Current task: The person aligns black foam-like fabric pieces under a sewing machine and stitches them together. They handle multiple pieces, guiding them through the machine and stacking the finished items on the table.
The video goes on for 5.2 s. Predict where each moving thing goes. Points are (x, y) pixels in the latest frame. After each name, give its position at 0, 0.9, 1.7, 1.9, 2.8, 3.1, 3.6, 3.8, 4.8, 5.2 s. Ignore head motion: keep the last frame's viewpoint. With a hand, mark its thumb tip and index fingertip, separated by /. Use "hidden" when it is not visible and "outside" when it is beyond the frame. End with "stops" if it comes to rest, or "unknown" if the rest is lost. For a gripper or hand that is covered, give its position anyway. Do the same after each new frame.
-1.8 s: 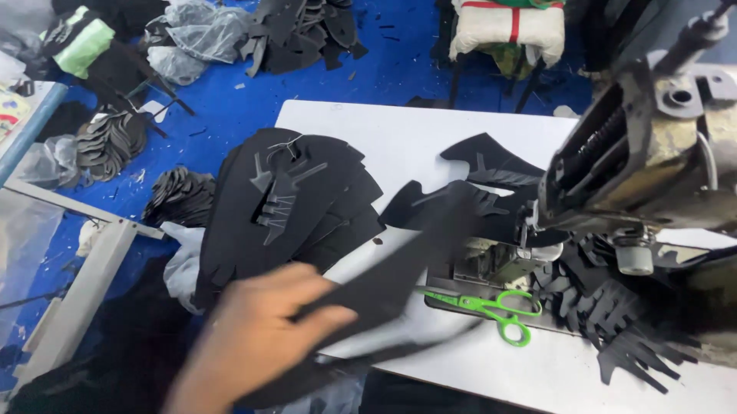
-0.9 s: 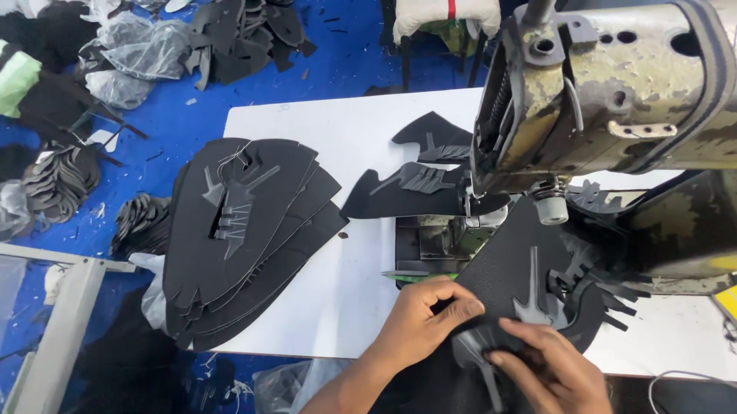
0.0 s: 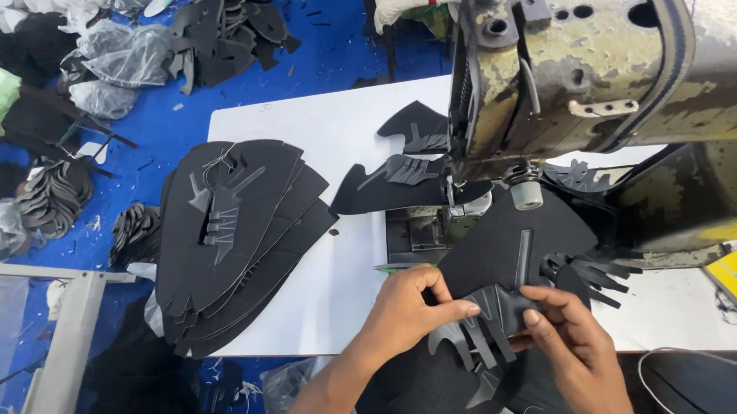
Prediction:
black fabric shoe upper: (495, 287) (494, 284) (491, 282) (490, 282) (497, 287) (495, 287) (484, 275) (469, 267) (379, 252) (390, 249)
black overlay piece with strips: (487, 325) (479, 324) (480, 322) (479, 322) (473, 325) (472, 326) (460, 317) (445, 307) (412, 238) (421, 217)
left hand: (474, 313)/(437, 313) (471, 314)/(435, 312) (473, 313)/(437, 310) (471, 313)/(435, 311) (471, 319)/(438, 315) (472, 319)/(440, 302) (461, 291)/(456, 268) (450, 276)/(444, 266) (412, 213)/(419, 204) (416, 194)/(422, 185)
right hand: (534, 315)/(524, 294) (545, 307)/(536, 277) (541, 303)/(537, 270) (527, 320)/(534, 285) (499, 338)/(495, 311) (501, 338)/(496, 313) (493, 326)/(488, 303) (478, 316)/(474, 290) (436, 249)/(438, 226) (449, 221)/(444, 210)

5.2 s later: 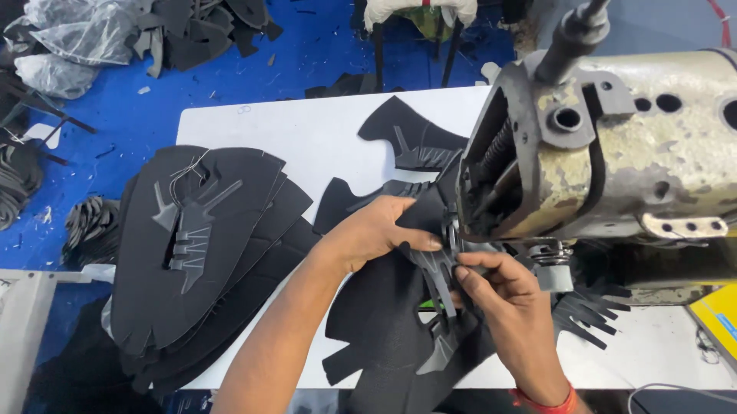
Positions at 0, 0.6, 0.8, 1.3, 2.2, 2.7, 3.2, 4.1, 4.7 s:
black fabric shoe upper: (401, 305) (410, 319) (407, 321) (409, 320) (409, 324) (408, 319) (408, 320) (408, 297) (407, 295)
black overlay piece with strips: (436, 270) (430, 264) (430, 264) (429, 262) (429, 269) (429, 263) (430, 265) (429, 247) (428, 247)
left hand: (435, 249)/(439, 233) (437, 287)/(426, 197) (444, 280)/(426, 201) (435, 272)/(429, 202) (430, 264)/(427, 201) (443, 270)/(424, 203) (445, 277)/(425, 203) (441, 268)/(428, 192) (441, 269)/(431, 187)
right hand: (467, 276)/(461, 261) (475, 288)/(465, 261) (464, 284)/(456, 251) (469, 277)/(458, 258) (466, 287)/(455, 268) (474, 284)/(468, 260) (471, 282)/(472, 257) (473, 269)/(470, 249) (470, 264)/(473, 249)

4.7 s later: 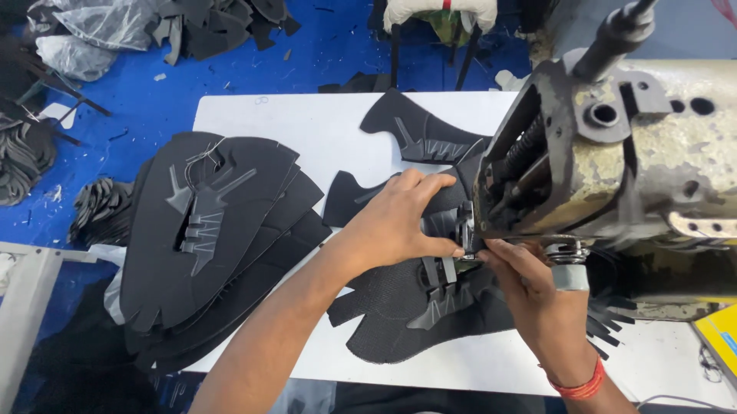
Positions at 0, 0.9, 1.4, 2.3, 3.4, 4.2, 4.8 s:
black fabric shoe upper: (420, 285) (441, 255) (435, 251) (445, 248) (446, 260) stops
black overlay piece with strips: (443, 239) (463, 258) (463, 255) (469, 251) (473, 259) stops
black fabric shoe upper: (424, 155) (424, 155) (424, 155) (424, 155) (388, 250) (364, 256) (366, 248)
green-handled scissors: hidden hidden hidden hidden (442, 314) (436, 312) (422, 308)
left hand: (456, 260)/(450, 180) (439, 259)/(438, 249) (449, 269)/(448, 263) (457, 264)/(461, 266) (398, 254)/(394, 267) (390, 263)/(383, 280) (393, 273)/(388, 292)
right hand: (486, 257)/(491, 242) (552, 316)/(557, 304) (529, 278)/(495, 246) (532, 275)/(488, 243) outside/(467, 401) (424, 358)/(458, 324) (411, 343)/(440, 328)

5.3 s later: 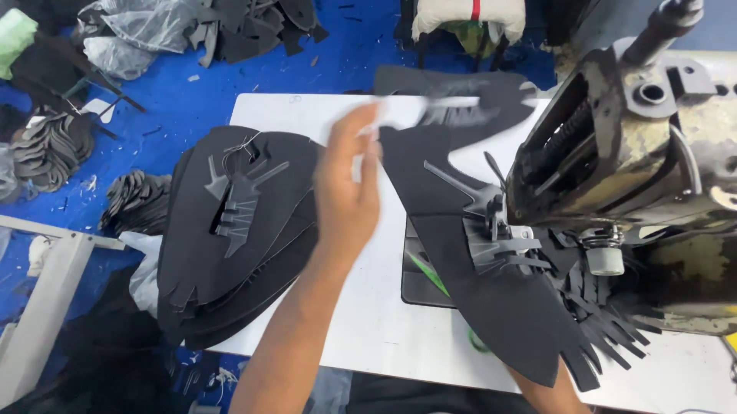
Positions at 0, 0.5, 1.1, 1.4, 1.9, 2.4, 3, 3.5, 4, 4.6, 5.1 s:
black fabric shoe upper: (466, 247) (499, 273) (495, 277) (500, 273) (491, 260) (479, 246) (497, 275) (485, 273) (477, 270) (477, 268) (471, 269)
black overlay piece with strips: (493, 250) (482, 235) (477, 241) (476, 237) (499, 241) (493, 239) (501, 259) (481, 251) (475, 244) stops
green-handled scissors: (451, 301) (487, 319) stops
left hand: (373, 140)/(369, 104) (493, 257)/(471, 206) (478, 255)/(459, 202) (472, 246)/(458, 195) (492, 207)/(506, 192) (521, 195)/(536, 178) (474, 248)/(452, 191) (484, 273)/(464, 207) (477, 260)/(467, 207) (468, 246)/(467, 205) (473, 254)/(466, 206)
right hand: (524, 349)/(539, 337) (545, 375)/(536, 351) (573, 286)/(509, 239) (567, 286)/(508, 241) (520, 300)/(501, 248) (524, 292)/(503, 247) (555, 267)/(560, 260) (522, 275)/(511, 256) (528, 271)/(501, 242) (516, 274)/(505, 248) (513, 271)/(505, 251)

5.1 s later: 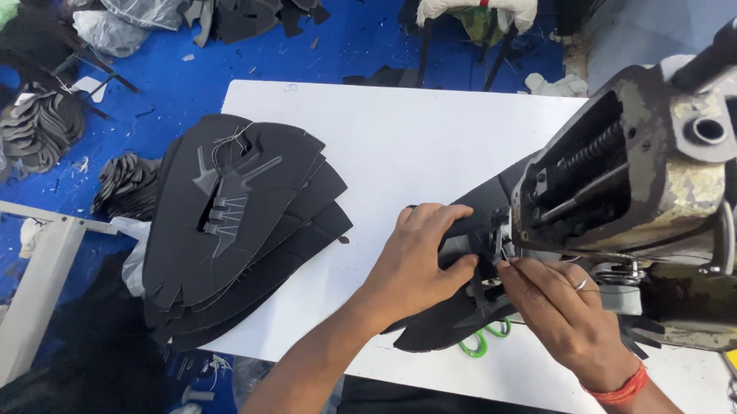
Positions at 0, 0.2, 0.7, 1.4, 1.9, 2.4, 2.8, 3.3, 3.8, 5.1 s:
black fabric shoe upper: (470, 282) (471, 284) (476, 282) (481, 286) (481, 291) (479, 291) (487, 289) (492, 292) (464, 270) (465, 269)
black overlay piece with strips: (470, 255) (471, 254) (473, 251) (473, 259) (472, 258) (471, 259) (474, 263) (475, 266) (471, 238) (483, 258)
left hand: (472, 264)/(467, 212) (474, 265)/(469, 213) (488, 266)/(465, 216) (493, 275)/(460, 219) (481, 273)/(458, 221) (490, 271)/(461, 223) (496, 275)/(450, 220) (493, 270)/(446, 222) (480, 258)/(476, 199) (472, 263)/(467, 241)
right hand: (514, 283)/(507, 263) (516, 279)/(509, 263) (512, 294)/(499, 270) (524, 283)/(524, 257) (550, 296)/(507, 265) (528, 295)/(501, 268) (549, 280)/(520, 257) (546, 274)/(513, 248) (531, 282)/(510, 257) (560, 319)/(560, 332)

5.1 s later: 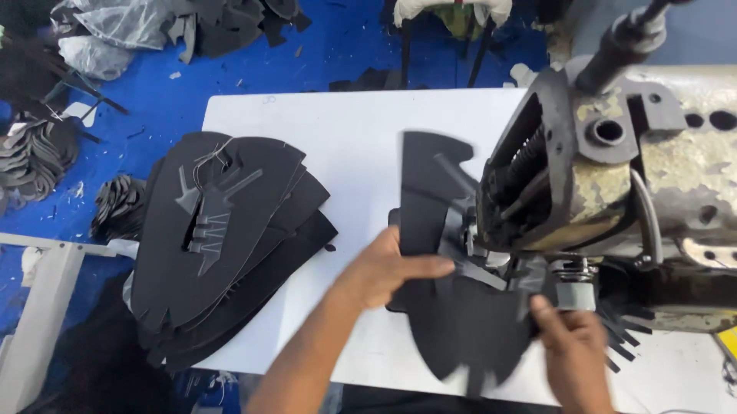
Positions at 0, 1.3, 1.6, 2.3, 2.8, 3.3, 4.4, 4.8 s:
black fabric shoe upper: (449, 270) (453, 264) (451, 255) (464, 262) (455, 274) (453, 256) (486, 283) (487, 286)
black overlay piece with strips: (466, 259) (471, 252) (468, 249) (472, 251) (456, 246) (458, 237) (485, 256) (486, 263)
left hand: (447, 265)/(445, 243) (463, 275)/(465, 257) (461, 273)/(460, 253) (449, 237)/(442, 225) (479, 288)/(479, 281) (470, 273)/(463, 255) (469, 220)/(465, 185) (465, 277)/(440, 227)
right hand: (547, 315)/(549, 328) (542, 288)/(498, 249) (539, 295)/(495, 249) (550, 343)/(557, 295) (602, 239)/(617, 208) (598, 250)/(604, 247) (458, 364)/(460, 344) (485, 389)/(480, 379)

